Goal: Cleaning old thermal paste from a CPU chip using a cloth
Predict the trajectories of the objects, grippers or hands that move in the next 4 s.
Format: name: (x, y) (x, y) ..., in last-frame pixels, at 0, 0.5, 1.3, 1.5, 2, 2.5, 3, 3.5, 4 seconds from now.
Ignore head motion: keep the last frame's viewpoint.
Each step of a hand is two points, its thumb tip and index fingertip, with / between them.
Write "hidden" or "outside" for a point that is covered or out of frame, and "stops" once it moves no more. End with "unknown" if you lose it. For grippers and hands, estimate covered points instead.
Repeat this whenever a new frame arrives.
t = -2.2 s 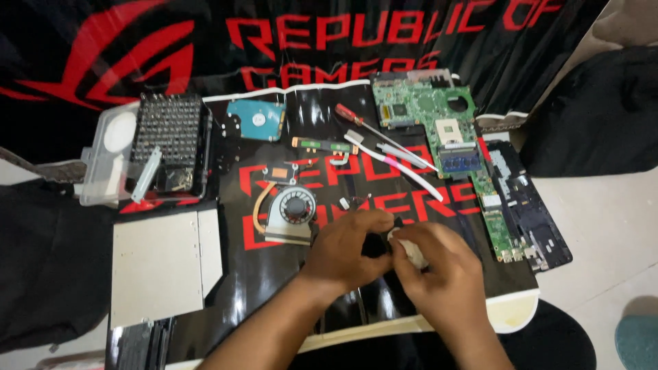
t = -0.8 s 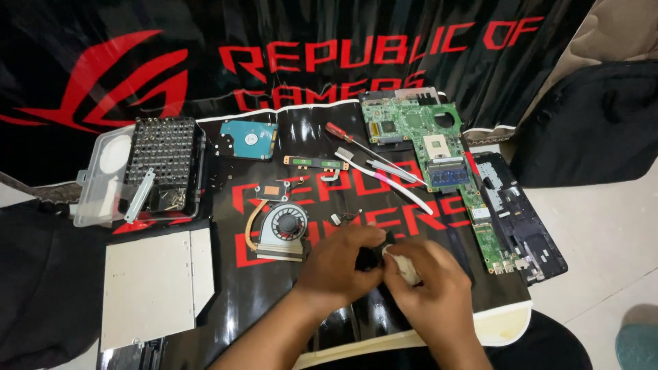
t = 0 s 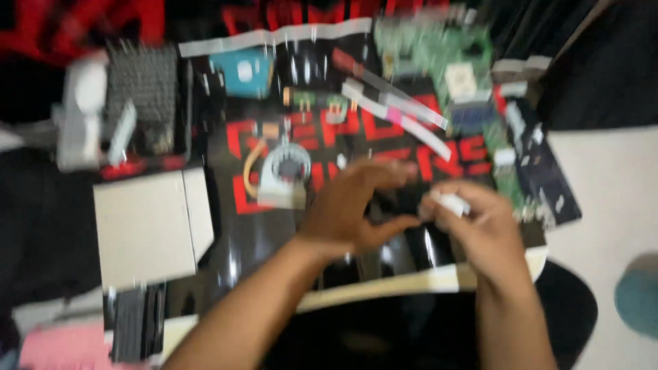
small green CPU chip: (409, 200) (411, 199) (405, 189) (405, 189) (403, 190) (403, 192) (406, 186) (414, 190) (409, 186)
crumpled white cloth: (450, 203) (455, 204) (431, 210) (431, 210) (426, 212) (427, 212) (438, 212) stops
left hand: (415, 224)/(408, 175) (406, 206)/(394, 171) (405, 203)/(391, 167) (401, 199)/(389, 167) (400, 200)/(389, 168) (400, 199)/(391, 168) (401, 197)/(379, 155) (404, 206)/(390, 154) (397, 193)/(381, 151)
right hand: (428, 203)/(431, 202) (431, 202)/(441, 194) (415, 193)/(420, 194) (414, 194)/(419, 195) (411, 193)/(413, 195) (408, 194)/(410, 195) (423, 199)/(429, 200) (428, 201)/(431, 199) (412, 198)/(423, 195)

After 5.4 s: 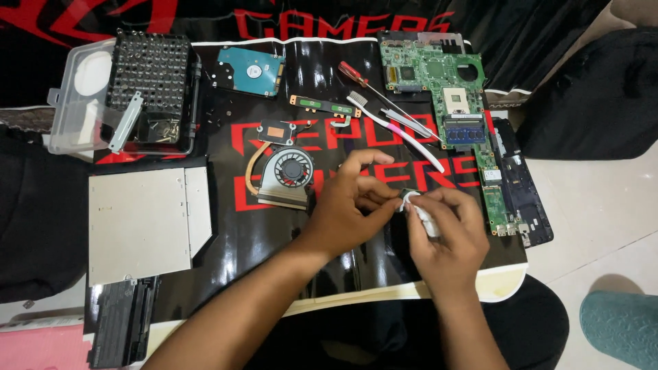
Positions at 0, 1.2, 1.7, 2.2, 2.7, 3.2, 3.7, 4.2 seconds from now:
small green CPU chip: (407, 195) (410, 205) (408, 211) (404, 204) (403, 197) stops
crumpled white cloth: (423, 216) (437, 223) (437, 227) (434, 215) (432, 215) (439, 210) (432, 213) (438, 210)
left hand: (398, 205)/(391, 162) (412, 230)/(399, 164) (410, 230)/(406, 172) (405, 225)/(396, 165) (402, 214)/(390, 155) (404, 216)/(387, 155) (405, 216)/(386, 160) (403, 212)/(387, 153)
right hand: (410, 200)/(411, 198) (422, 211)/(423, 207) (418, 215)/(417, 213) (415, 205)/(413, 206) (416, 205)/(413, 202) (418, 198)/(416, 200) stops

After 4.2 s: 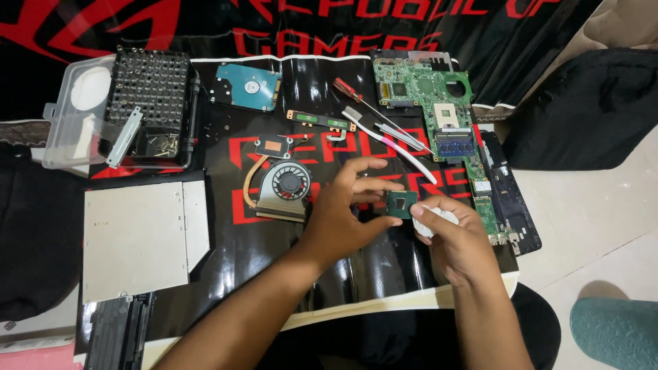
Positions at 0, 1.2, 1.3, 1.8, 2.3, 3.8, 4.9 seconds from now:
small green CPU chip: (401, 205) (398, 194) (400, 195) (396, 190) (387, 188) (386, 184) (391, 187)
crumpled white cloth: (434, 220) (426, 211) (426, 210) (421, 205) (410, 199) (409, 198) hidden
left hand: (400, 223)/(384, 166) (402, 212)/(376, 163) (405, 213)/(377, 161) (398, 207)/(373, 154) (392, 200)/(364, 153) (390, 200)/(357, 148) (389, 196)/(368, 150)
right hand: (412, 210)/(413, 214) (411, 199)/(409, 204) (412, 197)/(410, 202) (410, 192)/(405, 195) (400, 188)/(395, 192) (400, 187)/(393, 190) (411, 199)/(410, 191)

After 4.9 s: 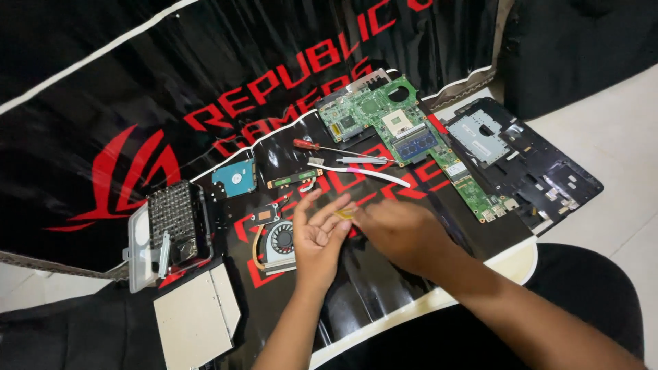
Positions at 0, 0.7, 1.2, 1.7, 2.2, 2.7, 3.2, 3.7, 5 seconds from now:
small green CPU chip: (345, 215) (341, 224) (342, 231) (345, 233) (344, 231) (348, 230) (343, 218) (337, 204) (344, 221)
crumpled white cloth: hidden hidden (372, 219) (352, 229) (358, 230) (364, 231) (359, 205) (352, 205) (354, 219)
left hand: (349, 222)/(319, 191) (338, 234)/(320, 192) (339, 245)/(326, 192) (360, 251)/(331, 198) (362, 249)/(331, 197) (363, 249)/(332, 197) (349, 231)/(316, 194) (343, 221)/(323, 176) (347, 228)/(331, 196)
right hand: (363, 218)/(357, 213) (356, 235)/(352, 233) (373, 227)/(362, 214) (355, 235)/(348, 234) (355, 232)/(348, 228) (358, 233)/(354, 228) (350, 207)/(348, 210) (347, 206)/(333, 202) (354, 213)/(343, 220)

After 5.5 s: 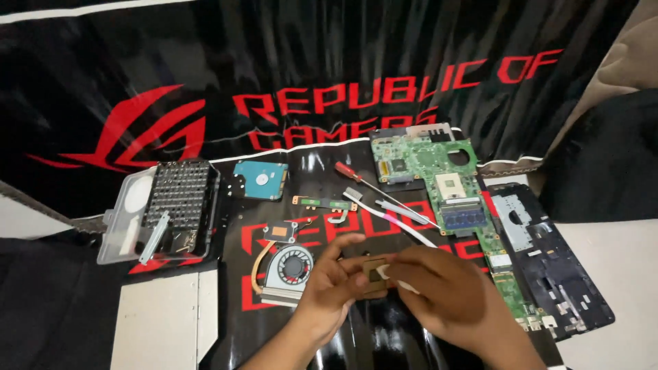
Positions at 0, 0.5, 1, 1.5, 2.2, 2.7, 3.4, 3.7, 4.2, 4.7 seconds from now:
small green CPU chip: (374, 275) (372, 275) (378, 280) (377, 275) (380, 285) (379, 287) (383, 290) (382, 295) (385, 282) (373, 276)
crumpled white cloth: (397, 280) (389, 284) (413, 283) (389, 287) (395, 283) (396, 285) (406, 287) (411, 293) (423, 284) (418, 279)
left hand: (366, 277)/(364, 239) (374, 284)/(364, 237) (367, 281)/(369, 239) (370, 283)/(365, 238) (375, 288)/(366, 238) (373, 293)/(366, 236) (376, 298)/(371, 240) (374, 305)/(373, 243) (383, 308)/(356, 252) (375, 281)/(350, 258)

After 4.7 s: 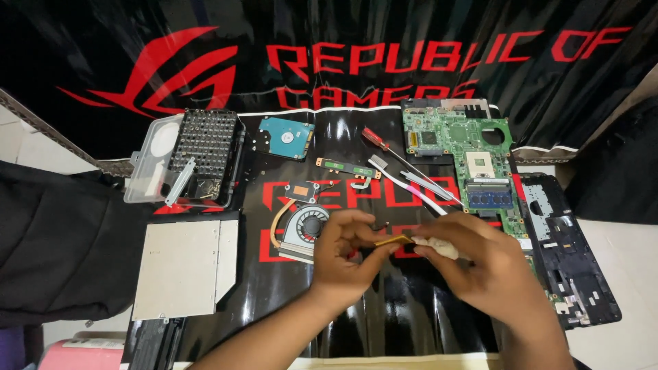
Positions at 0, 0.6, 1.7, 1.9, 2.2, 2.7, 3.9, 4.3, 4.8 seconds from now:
small green CPU chip: (394, 241) (398, 248) (404, 255) (411, 243) (397, 246) (397, 244) (402, 250) (411, 243) (406, 240)
left hand: (395, 246)/(373, 221) (403, 254)/(378, 225) (403, 261)/(383, 228) (410, 266)/(376, 223) (402, 255)/(373, 221) (401, 252)/(370, 217) (408, 260)/(382, 224) (400, 253)/(372, 221) (395, 251)/(366, 217)
right hand: (421, 251)/(416, 233) (417, 252)/(410, 241) (430, 259)/(421, 245) (432, 245)/(429, 239) (417, 254)/(415, 246) (416, 254)/(417, 248) (415, 253)/(413, 242) (425, 244)/(423, 238) (422, 247)/(422, 240)

